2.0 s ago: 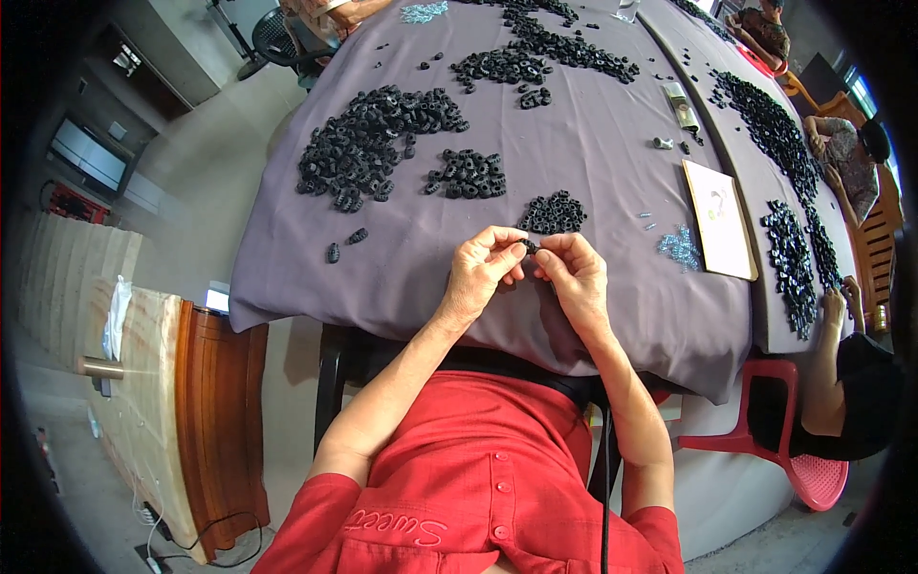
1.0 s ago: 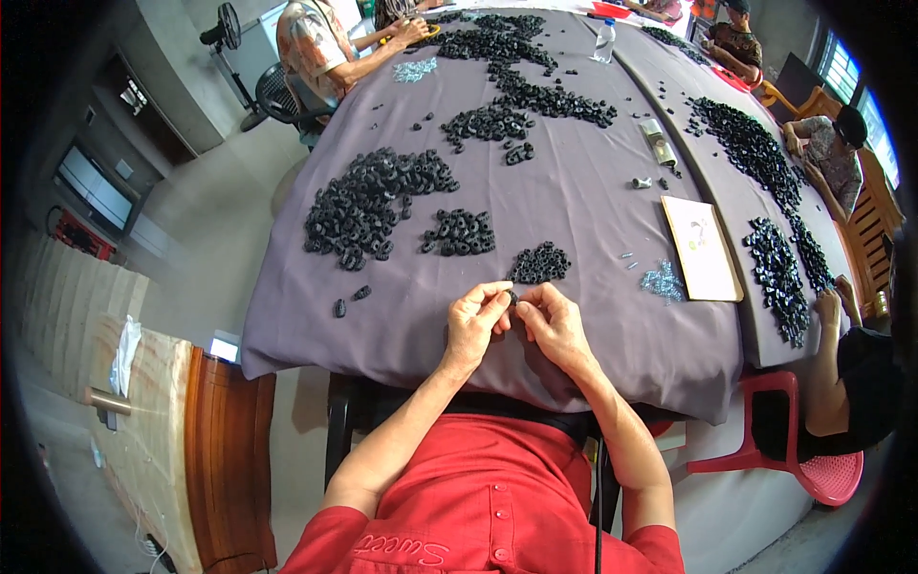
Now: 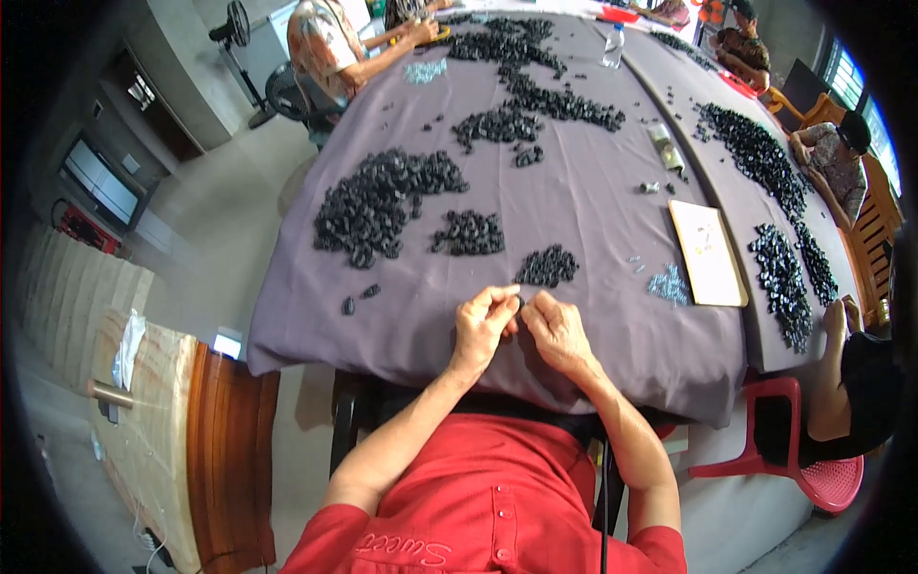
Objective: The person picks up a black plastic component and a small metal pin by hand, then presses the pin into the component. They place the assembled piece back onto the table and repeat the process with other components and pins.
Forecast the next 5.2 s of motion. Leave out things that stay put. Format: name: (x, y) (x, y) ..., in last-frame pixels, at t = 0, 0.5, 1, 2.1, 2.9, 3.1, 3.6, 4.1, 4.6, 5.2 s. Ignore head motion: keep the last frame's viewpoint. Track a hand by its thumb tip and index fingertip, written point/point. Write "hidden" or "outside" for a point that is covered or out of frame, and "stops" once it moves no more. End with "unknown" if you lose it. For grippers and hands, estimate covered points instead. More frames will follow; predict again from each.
black oval plastic component: (519, 304) (519, 304) (515, 300) (521, 309) (530, 321) (531, 330) (444, 306) (373, 286) (372, 293) (372, 303)
left hand: (514, 300)/(517, 289) (514, 300)/(519, 292) (507, 292)/(513, 281) (516, 300)/(513, 280) (527, 311)/(533, 307) (532, 320)/(537, 313) (380, 293)/(380, 289) (374, 293)/(371, 286) (384, 287)/(384, 281) (441, 249)/(439, 237)
right hand: (529, 308)/(536, 315) (525, 313)/(533, 316) (521, 315)/(530, 310) (511, 327)/(515, 296) (641, 263)/(646, 265) (619, 264)/(626, 262) (600, 282)/(605, 281) (604, 279)/(606, 279) (608, 279)/(609, 281) (601, 283)/(603, 282)

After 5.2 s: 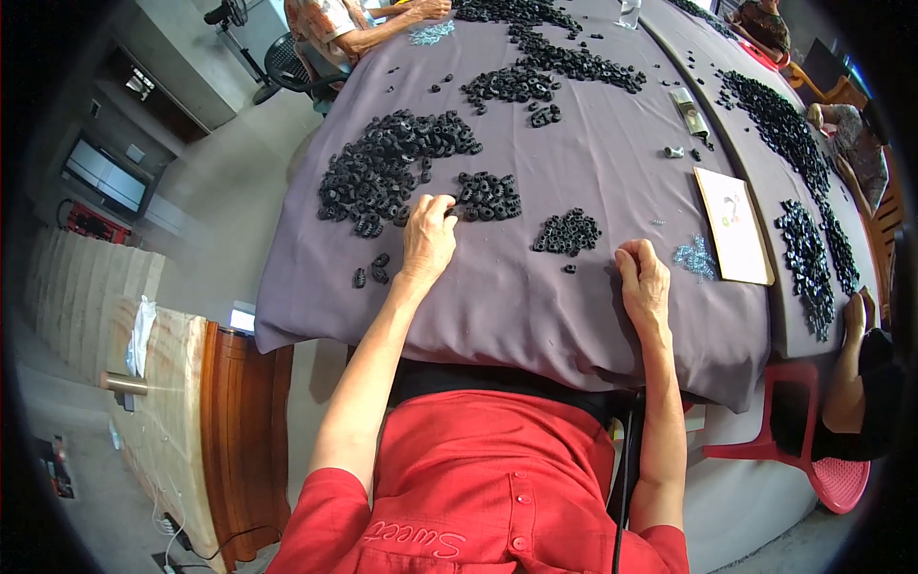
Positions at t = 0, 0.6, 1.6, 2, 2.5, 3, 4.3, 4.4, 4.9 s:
black oval plastic component: (450, 211) (537, 258) (546, 266) (549, 268) (537, 262) (541, 264) (547, 270) stops
small black plastic insert: (569, 268) (569, 268) (569, 268) (569, 268) (569, 268) (569, 271) (549, 280) (549, 280) hidden
left hand: (453, 216)/(451, 204) (540, 267)/(543, 250) (537, 261)/(537, 256) (538, 262)/(540, 256) (525, 257)/(528, 251) (529, 259)/(536, 251) (536, 266)/(536, 260) stops
right hand: (624, 253)/(626, 253) (620, 255)/(623, 248) (560, 285)/(560, 277) (561, 283)/(563, 276) (583, 267)/(597, 252) (573, 276)/(576, 266) (557, 281)/(559, 292) stops

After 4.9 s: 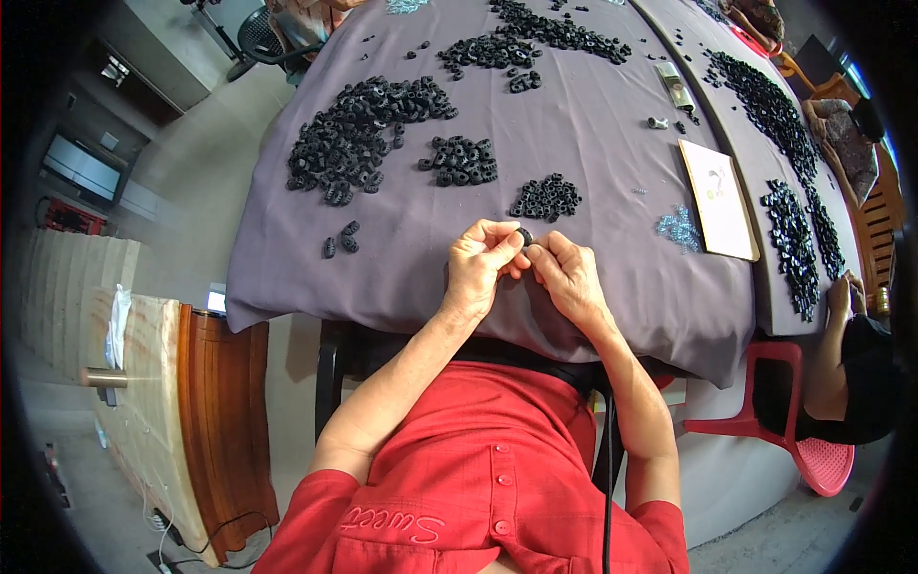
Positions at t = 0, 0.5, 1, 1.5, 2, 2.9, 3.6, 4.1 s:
black oval plastic component: (525, 237) (523, 240) (521, 237) (521, 240) (520, 242) (513, 241) (536, 252) (533, 251)
left hand: (516, 234)/(515, 229) (519, 240)/(518, 233) (514, 235)/(512, 230) (515, 238)/(512, 235) (511, 236)/(511, 232) (509, 239)/(506, 228) (526, 244)/(534, 219) (523, 247)/(528, 222)
right hand: (536, 248)/(536, 258) (534, 249)/(538, 259) (534, 249)/(534, 256) (534, 249)/(537, 256) (530, 255)/(536, 261) (525, 254)/(532, 260) (524, 272)/(529, 239) (520, 264)/(526, 240)

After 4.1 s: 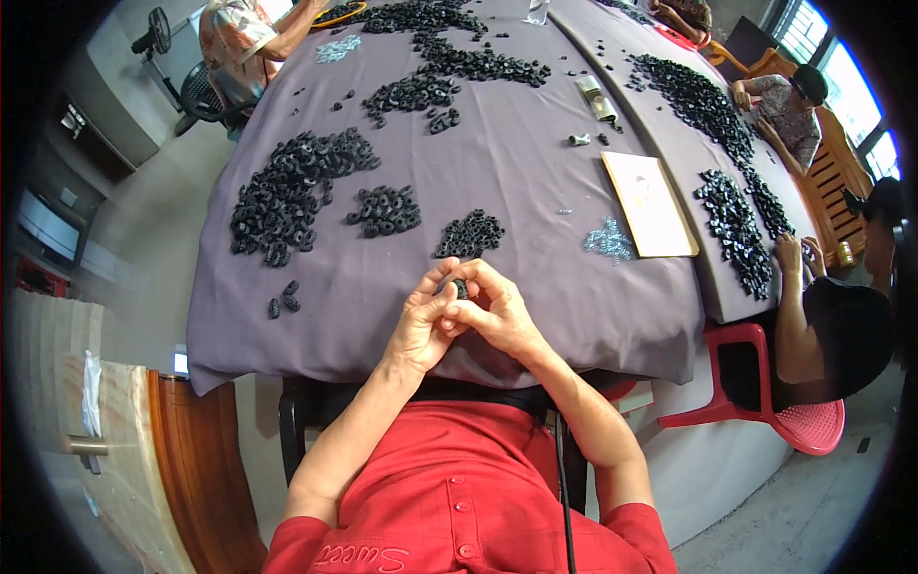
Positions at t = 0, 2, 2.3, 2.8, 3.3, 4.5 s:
black oval plastic component: (460, 290) (284, 311) stops
black oval plastic component: hidden (367, 233) (380, 241) (463, 269) (462, 277) (440, 277)
left hand: (448, 288)/(452, 262) (374, 238)/(369, 225) (387, 251)/(382, 236) (463, 273)/(457, 267) (458, 282)/(459, 273) (436, 279)/(436, 272)
right hand: (447, 305)/(451, 281) (541, 234)/(542, 232) (541, 235)/(542, 234) (482, 273)/(489, 270) (477, 282)/(476, 277) (459, 257)/(454, 247)

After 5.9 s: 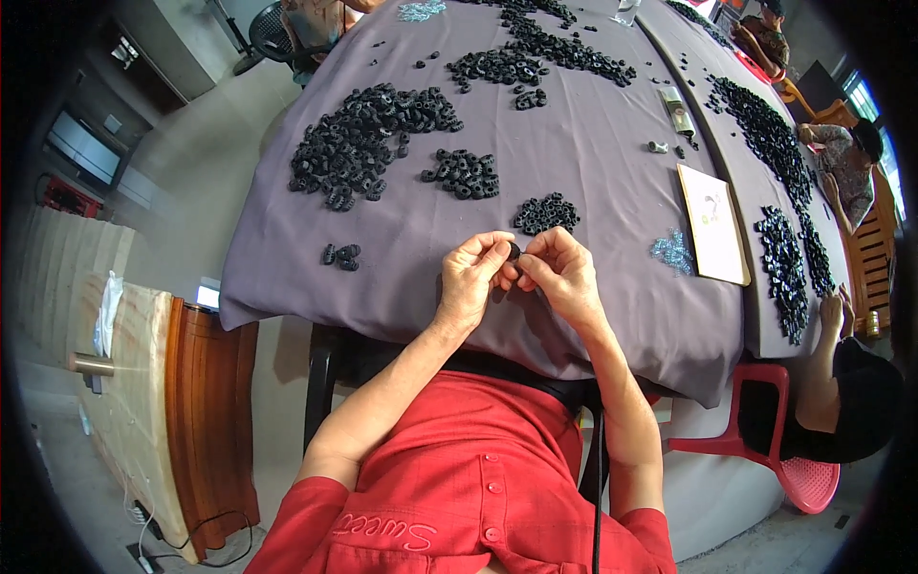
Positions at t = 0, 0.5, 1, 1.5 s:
right hand: (524, 256)/(530, 255) (522, 256)/(530, 257) (512, 262)/(518, 254) (502, 280)/(510, 240)

